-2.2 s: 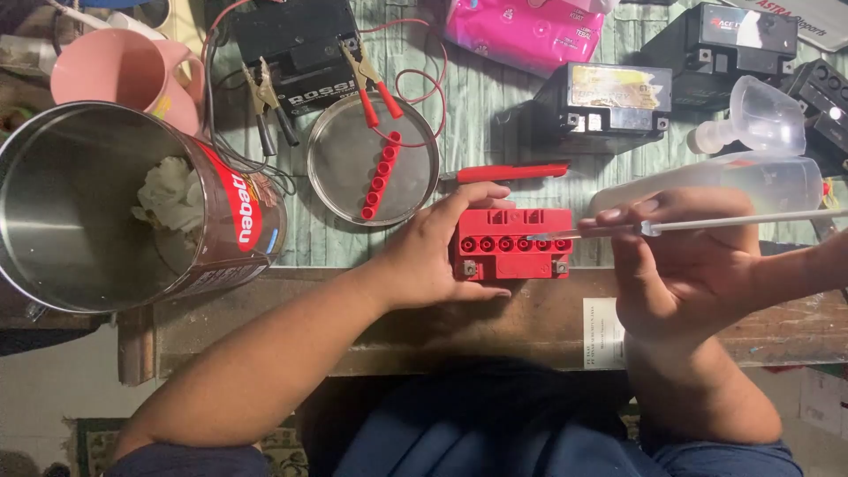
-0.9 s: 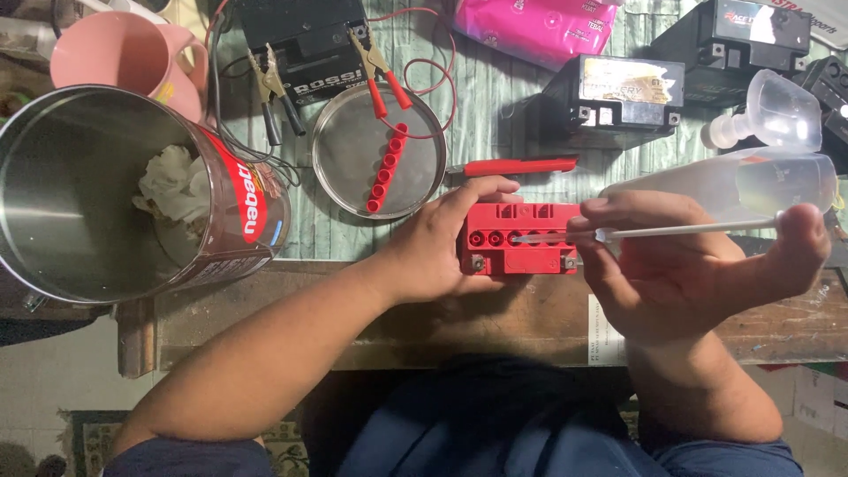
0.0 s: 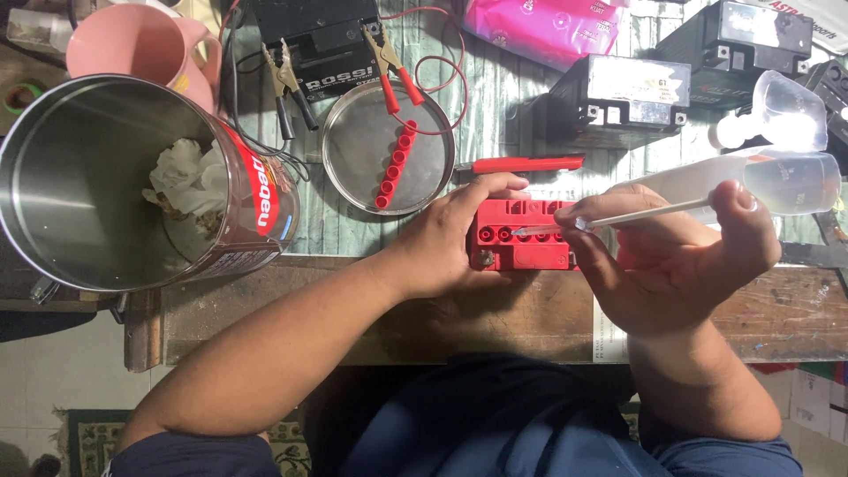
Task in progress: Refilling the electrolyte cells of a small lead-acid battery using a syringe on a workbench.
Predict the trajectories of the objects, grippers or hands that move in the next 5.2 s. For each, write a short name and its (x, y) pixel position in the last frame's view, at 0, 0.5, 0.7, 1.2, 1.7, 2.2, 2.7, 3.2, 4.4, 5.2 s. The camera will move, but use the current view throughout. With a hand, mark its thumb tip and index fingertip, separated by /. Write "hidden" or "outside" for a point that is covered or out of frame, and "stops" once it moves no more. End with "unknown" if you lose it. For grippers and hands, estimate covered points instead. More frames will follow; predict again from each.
right hand: (572, 237)/(725, 213) (573, 231)/(717, 213) (576, 234)/(711, 209) (577, 230)/(702, 207) (586, 224)/(705, 207) (583, 223)/(694, 218) (586, 227)/(686, 217) (589, 222)/(680, 211) (594, 237)/(643, 214) (593, 233)/(629, 219)

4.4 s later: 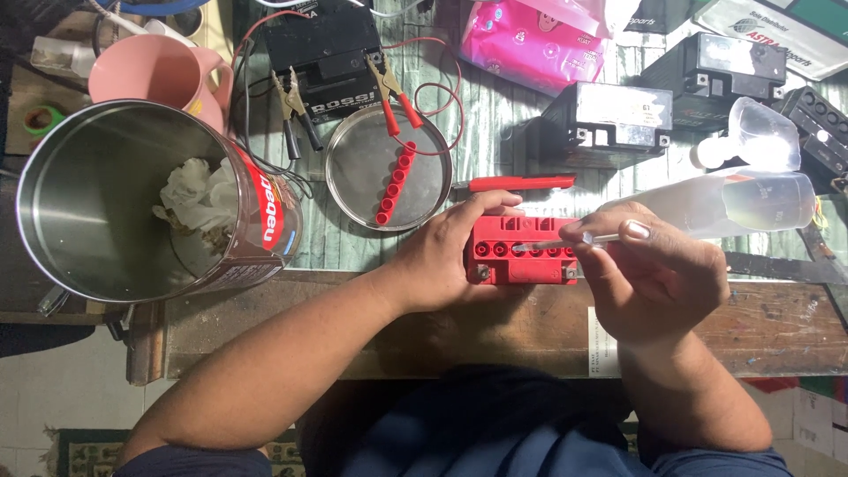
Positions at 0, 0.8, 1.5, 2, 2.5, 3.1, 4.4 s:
thin clear syringe with white plunger: (579, 240) (579, 240) (711, 251) outside (830, 178) outside outside
left hand: (519, 295)/(516, 200) (519, 295)/(515, 200) (513, 304)/(524, 201) (567, 277)/(573, 206) outside outside outside
right hand: (584, 251)/(627, 229) (583, 247)/(615, 234) (728, 254)/(809, 254) outside (821, 192)/outside (804, 192)/outside (793, 188)/(827, 167)

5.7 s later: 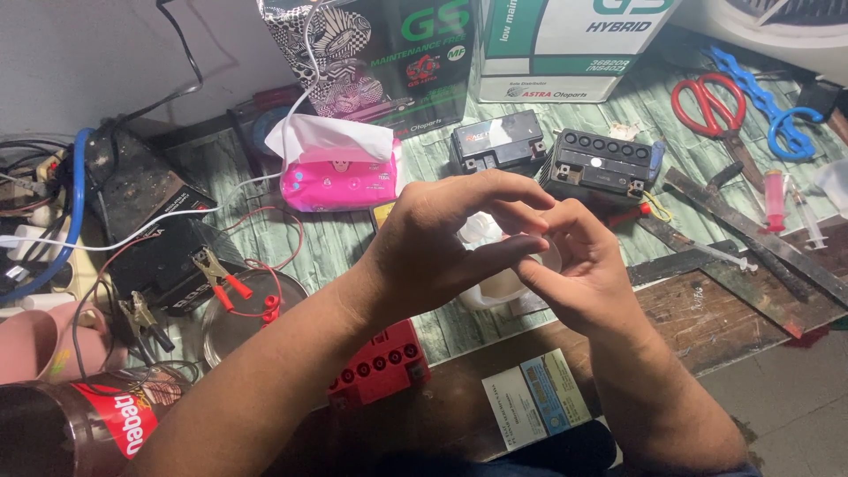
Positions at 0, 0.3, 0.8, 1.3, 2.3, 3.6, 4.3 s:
left hand: (547, 252)/(546, 204) (550, 251)/(548, 202) (554, 253)/(558, 202) (560, 254)/(563, 201) (562, 248)/(563, 197) (576, 249)/(578, 195) (582, 248)/(583, 194)
right hand: (517, 258)/(533, 238) (519, 261)/(532, 238) (515, 258)/(533, 239) (515, 259)/(529, 228) (516, 259)/(522, 221) (508, 256)/(517, 183) (511, 256)/(512, 247)

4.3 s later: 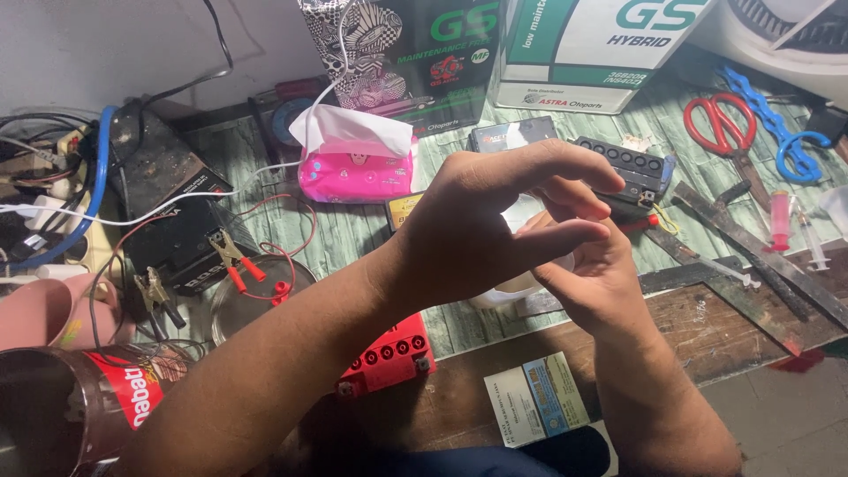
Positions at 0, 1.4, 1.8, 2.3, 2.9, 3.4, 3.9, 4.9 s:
thin clear syringe with white plunger: hidden (585, 317) (401, 340) (397, 342) (351, 360) (342, 362) (345, 362) (314, 361)
left hand: (604, 240)/(609, 188) (353, 421)/(337, 317) (348, 411)/(348, 325) (352, 408)/(349, 326) (355, 408)/(348, 326) (356, 408)/(348, 326) (356, 407)/(347, 326) (357, 398)/(350, 325)
right hand: (526, 252)/(528, 243) (594, 352)/(596, 298) (413, 332)/(465, 320) (395, 337)/(410, 323) (372, 345)/(381, 342) (373, 353)/(362, 363) (375, 353)/(370, 363) (343, 361)/(323, 354)

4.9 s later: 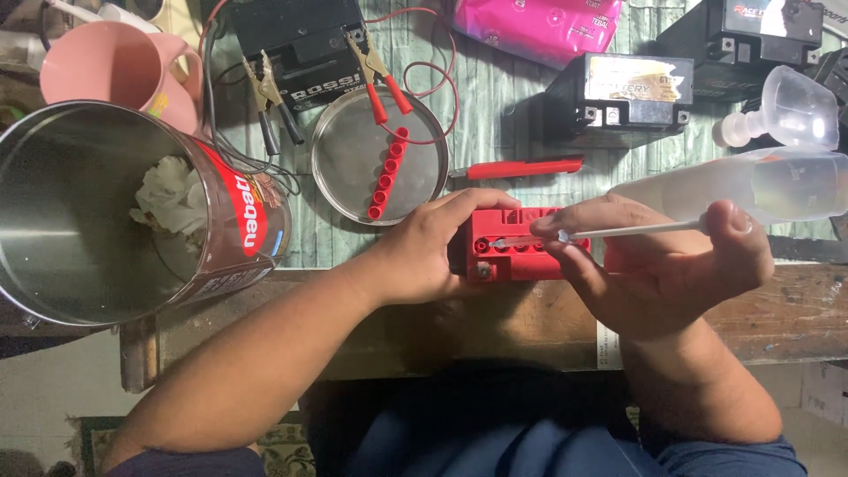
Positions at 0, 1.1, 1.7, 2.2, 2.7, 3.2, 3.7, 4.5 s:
thin clear syringe with white plunger: (564, 236) (560, 238) (559, 239) (559, 238) (609, 243) (619, 238) (584, 239) (575, 241)
right hand: (555, 245)/(702, 230) (559, 247)/(657, 226) (561, 247)/(665, 237) (566, 245)/(657, 222) (609, 240)/(722, 243) (616, 237)/(732, 244) (592, 246)/(689, 237) (578, 244)/(634, 222)

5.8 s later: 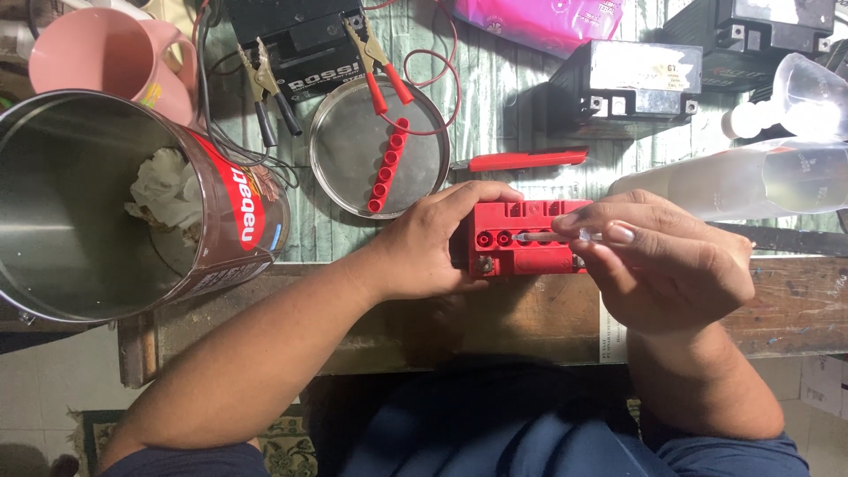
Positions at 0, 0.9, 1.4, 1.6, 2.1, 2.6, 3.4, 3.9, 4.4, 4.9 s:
thin clear syringe with white plunger: (576, 236) outside outside outside outside outside outside outside outside outside
left hand: (491, 282)/(515, 199) (524, 290)/(535, 191) (640, 261)/(642, 230) outside/(829, 282) outside outside outside outside outside outside
right hand: (581, 237)/(616, 231) outside outside outside outside outside (845, 164)/outside (847, 163)/outside outside (840, 169)/outside

